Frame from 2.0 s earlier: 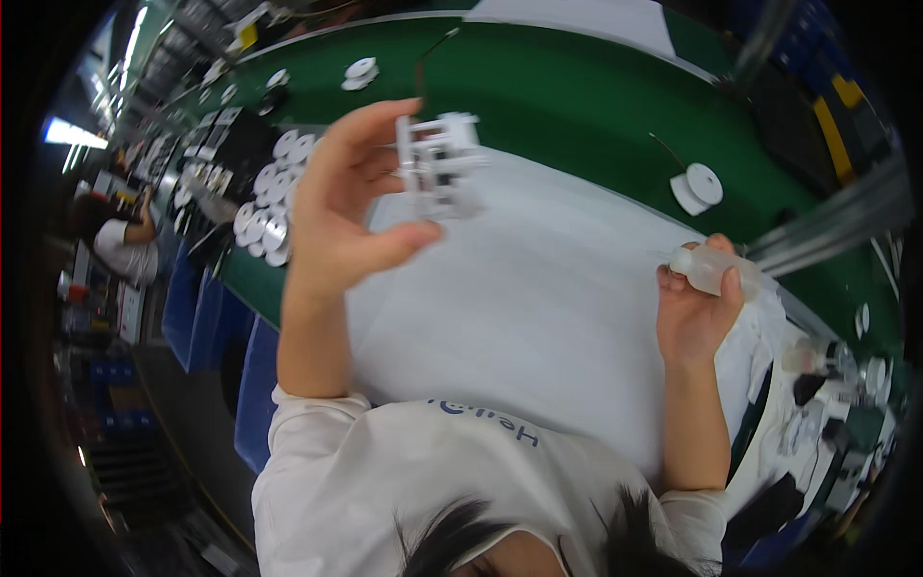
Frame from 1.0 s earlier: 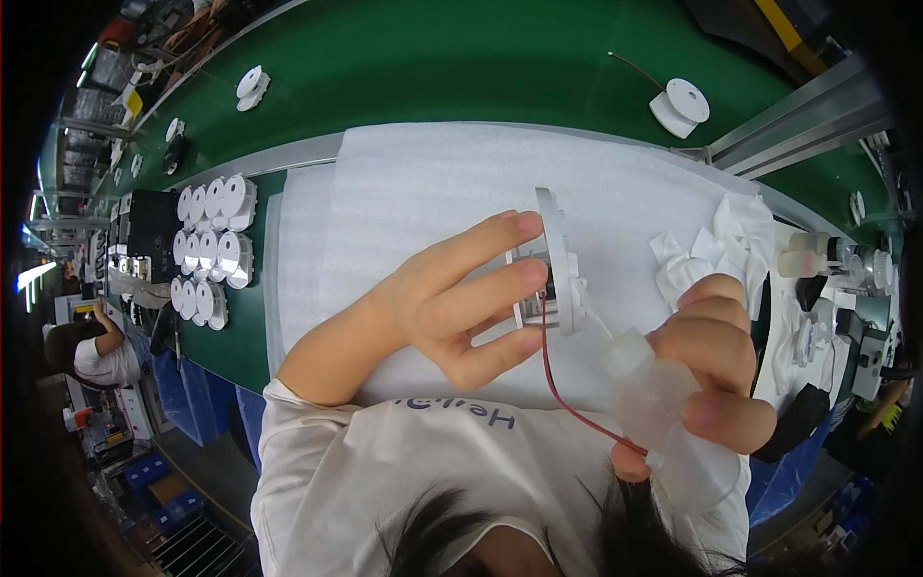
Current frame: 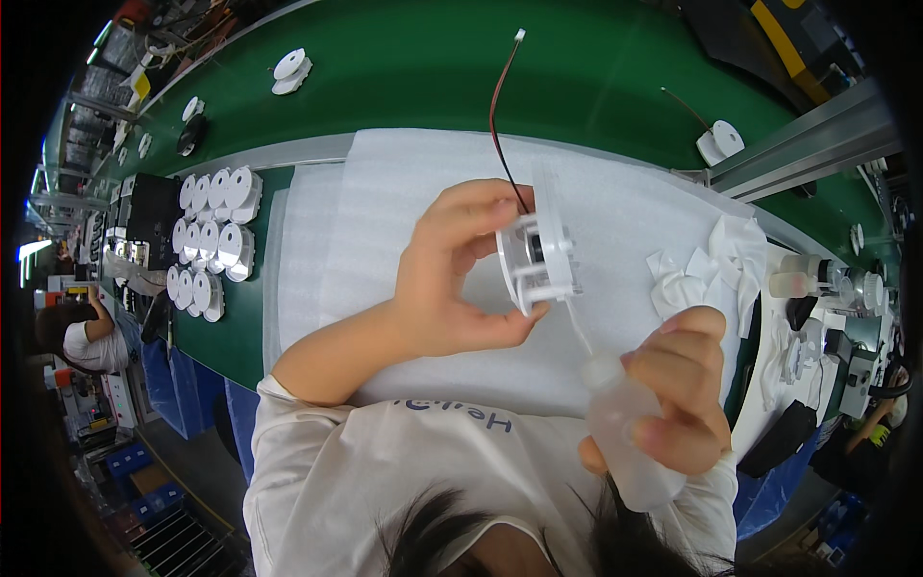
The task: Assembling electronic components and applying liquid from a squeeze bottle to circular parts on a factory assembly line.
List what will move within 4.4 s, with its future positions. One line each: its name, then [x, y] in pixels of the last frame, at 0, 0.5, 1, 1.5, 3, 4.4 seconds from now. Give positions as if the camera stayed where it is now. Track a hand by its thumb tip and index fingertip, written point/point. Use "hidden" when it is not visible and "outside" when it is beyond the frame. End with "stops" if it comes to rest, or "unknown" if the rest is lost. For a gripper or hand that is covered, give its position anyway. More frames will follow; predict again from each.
translucent squeeze bottle: [632, 436] [636, 431] [637, 428] [663, 407] [702, 372] [642, 409]
white circular plastic assembly with wire: [537, 254] [533, 253] [512, 242] [495, 215] [705, 138] [705, 138]
white circular plastic assembly with wire: [291, 71] [291, 71] [291, 71] [291, 71] [558, 251] [550, 257]
left hand: [533, 311]/[520, 219] [531, 324]/[511, 200] [480, 266]/[501, 194] [460, 216]/[484, 178] [523, 291]/[541, 268] [531, 310]/[526, 224]
right hand: [578, 437]/[650, 431] [579, 433]/[652, 423] [584, 429]/[655, 419] [593, 422]/[658, 379] [651, 428]/[750, 334] [577, 416]/[661, 396]

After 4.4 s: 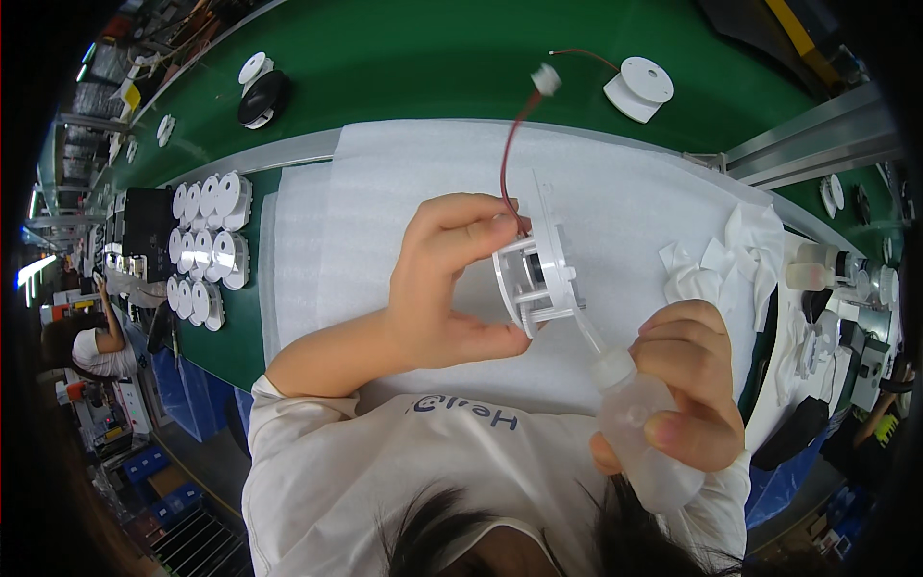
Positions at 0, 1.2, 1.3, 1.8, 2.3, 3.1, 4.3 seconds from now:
translucent squeeze bottle: [645, 433] [635, 434] [639, 431] [633, 206] [634, 203] [674, 405] [638, 403]
white circular plastic assembly with wire: [538, 268] [499, 241] [496, 234] [504, 51] [752, 109] stops
white circular plastic assembly with wire: [255, 69] [255, 69] [255, 69] [255, 69] [327, 43] [541, 253] [526, 244]
left hand: [528, 312]/[515, 224] [450, 267]/[489, 209] [451, 252]/[489, 200] [530, 61]/[475, 33] [343, 37]/[310, 43] [510, 254]/[536, 305] [527, 263]/[519, 225]
right hand: [575, 434]/[665, 424] [577, 426]/[654, 430] [591, 425]/[667, 405] [643, 196]/[614, 183] [645, 194]/[615, 186] [607, 439]/[703, 382] [574, 401]/[650, 387]

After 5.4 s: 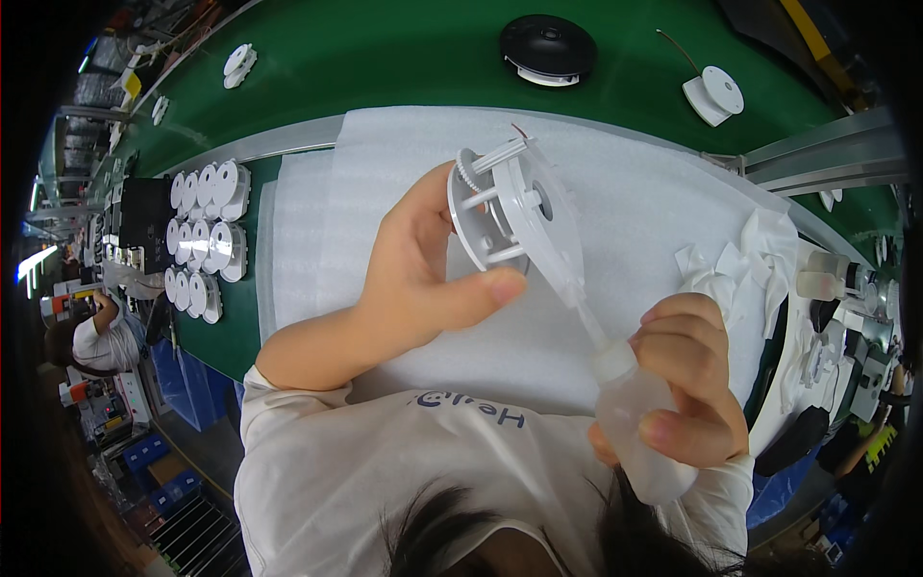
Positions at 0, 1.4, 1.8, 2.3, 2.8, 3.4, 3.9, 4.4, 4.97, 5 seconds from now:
translucent squeeze bottle: [640, 426] [651, 201] [657, 203] [714, 382] [663, 401] [650, 405] [638, 412] [638, 407] stops
white circular plastic assembly with wire: [512, 213] [429, 33] stops
white circular plastic assembly with wire: [239, 65] hidden [337, 17] [544, 207] [564, 237] [553, 224] [536, 229] [533, 220] [522, 209] [521, 207]
left hand: [524, 289]/[508, 183] [317, 26]/[285, 35] [350, 37]/[315, 13] [517, 236]/[524, 210] [536, 273]/[551, 294] [520, 263]/[542, 260] [537, 269]/[526, 196] [544, 299]/[515, 168] [519, 265]/[513, 165] [516, 262]/[514, 164]
right hand: [574, 419]/[659, 422] [674, 187]/[641, 177] [680, 192]/[646, 178] [654, 408]/[758, 347] [595, 400]/[677, 395] [586, 399]/[666, 391] [570, 407]/[646, 404] [573, 397]/[646, 398] [578, 390]/[645, 388] [578, 389]/[646, 389]

